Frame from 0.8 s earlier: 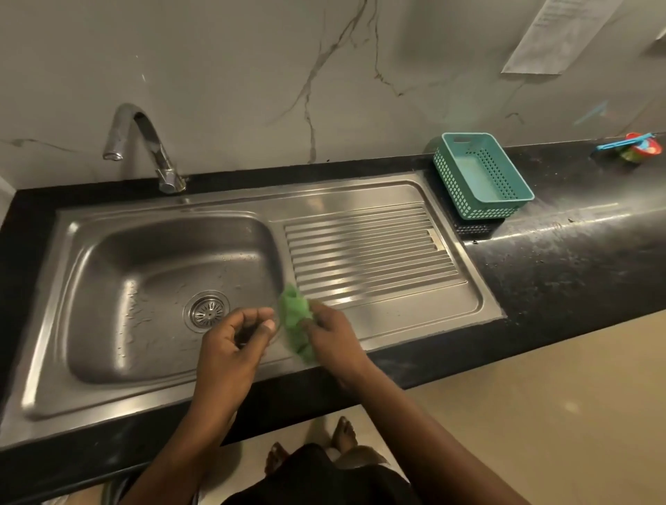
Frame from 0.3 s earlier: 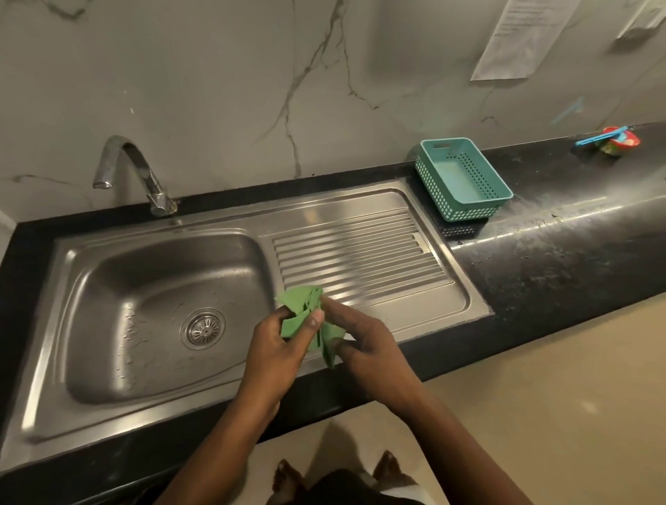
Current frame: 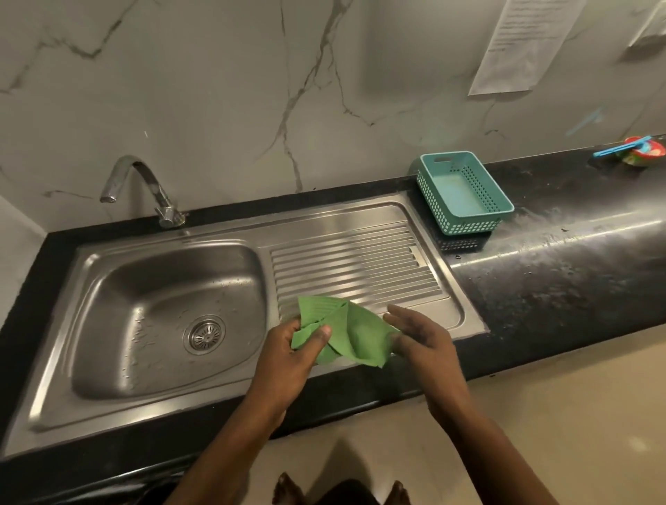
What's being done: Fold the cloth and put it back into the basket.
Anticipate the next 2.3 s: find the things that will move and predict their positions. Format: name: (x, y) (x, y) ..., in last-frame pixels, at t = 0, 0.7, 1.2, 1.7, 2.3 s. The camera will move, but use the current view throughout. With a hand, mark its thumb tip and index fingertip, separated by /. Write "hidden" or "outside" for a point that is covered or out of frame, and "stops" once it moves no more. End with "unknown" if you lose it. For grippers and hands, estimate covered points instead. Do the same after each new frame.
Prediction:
green cloth: (346, 331) (464, 314) (500, 251) (494, 189) (469, 189)
left hand: (325, 325)/(331, 317) (474, 301)/(472, 292) (476, 226)/(454, 215) (475, 189)/(472, 176) (467, 174)/(475, 173)
right hand: (395, 336)/(389, 306) (474, 332)/(468, 304) (503, 240)/(494, 219) (507, 189)/(497, 164) (475, 183)/(458, 172)

